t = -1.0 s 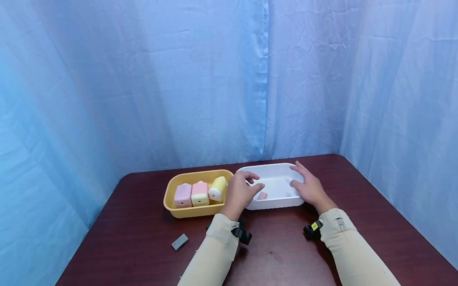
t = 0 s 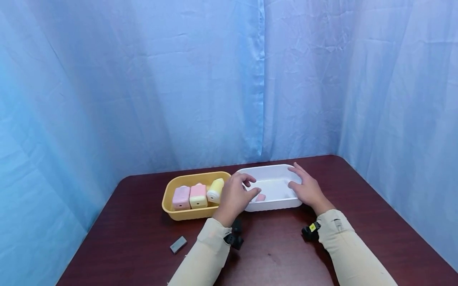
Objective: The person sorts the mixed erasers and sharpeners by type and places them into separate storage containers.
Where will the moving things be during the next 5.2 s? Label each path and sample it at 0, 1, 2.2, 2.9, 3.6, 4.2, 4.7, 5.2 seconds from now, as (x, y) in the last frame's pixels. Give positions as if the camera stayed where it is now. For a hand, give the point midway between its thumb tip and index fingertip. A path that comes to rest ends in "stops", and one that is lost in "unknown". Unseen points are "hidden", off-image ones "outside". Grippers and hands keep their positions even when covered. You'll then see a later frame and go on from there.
gray eraser: (178, 244) hidden hidden (180, 241) (179, 243) (179, 244) (183, 241) (191, 234)
left hand: (262, 186) (246, 197) (205, 220) (187, 238) (184, 246) (181, 248) (185, 245) (193, 237)

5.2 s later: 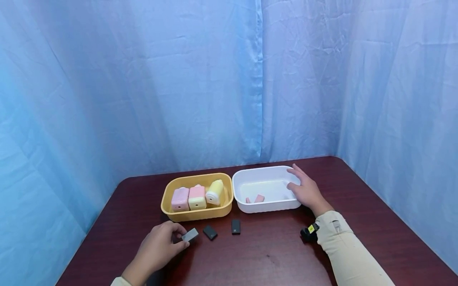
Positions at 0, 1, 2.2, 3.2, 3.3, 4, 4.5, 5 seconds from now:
gray eraser: (190, 235) (207, 213) (224, 188) (236, 170) (237, 168) (242, 169) (245, 174) (248, 177)
left hand: (192, 239) (208, 217) (226, 192) (238, 174) (239, 173) (244, 173) (247, 176) (250, 179)

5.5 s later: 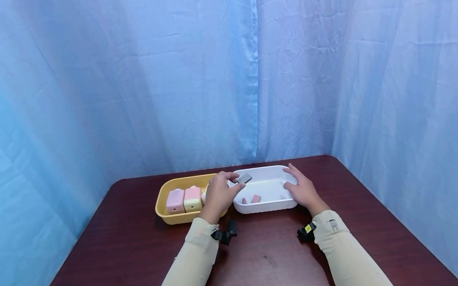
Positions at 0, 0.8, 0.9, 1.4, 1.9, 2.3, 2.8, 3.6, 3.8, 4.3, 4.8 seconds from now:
gray eraser: (244, 179) (245, 183) (245, 184) (245, 186) (243, 190) (242, 194) (237, 197) stops
left hand: (246, 180) (246, 182) (246, 182) (247, 183) (248, 184) (248, 185) (248, 184) (251, 186) (250, 186) (246, 193) (243, 202)

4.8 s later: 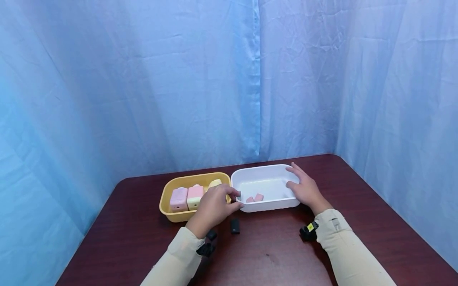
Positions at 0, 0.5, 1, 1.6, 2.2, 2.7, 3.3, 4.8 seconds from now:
black eraser: (235, 226) (235, 226) (235, 226) (235, 225) (235, 226) (237, 229) (240, 231) (245, 216)
left hand: (245, 200) (243, 210) (244, 218) (243, 224) (239, 226) (241, 230) (244, 231) (251, 217)

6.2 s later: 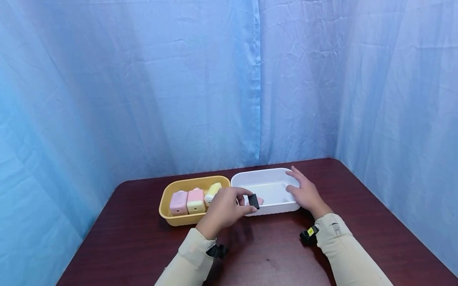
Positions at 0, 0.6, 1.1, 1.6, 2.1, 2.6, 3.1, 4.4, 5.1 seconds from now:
black eraser: (253, 202) (255, 196) (256, 191) (256, 188) (257, 185) (254, 183) (255, 183) (245, 191) (245, 191)
left hand: (258, 202) (259, 196) (261, 191) (261, 188) (261, 185) (259, 184) (259, 185) (259, 185) (253, 187)

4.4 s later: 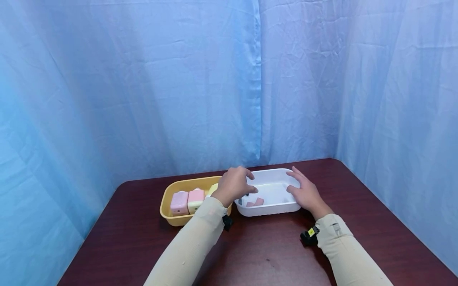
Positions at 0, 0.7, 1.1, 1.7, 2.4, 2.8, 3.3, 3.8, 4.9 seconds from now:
left hand: (259, 185) (253, 187) (248, 190) (243, 197) (234, 207) (229, 214) (225, 224) (217, 231) (214, 238)

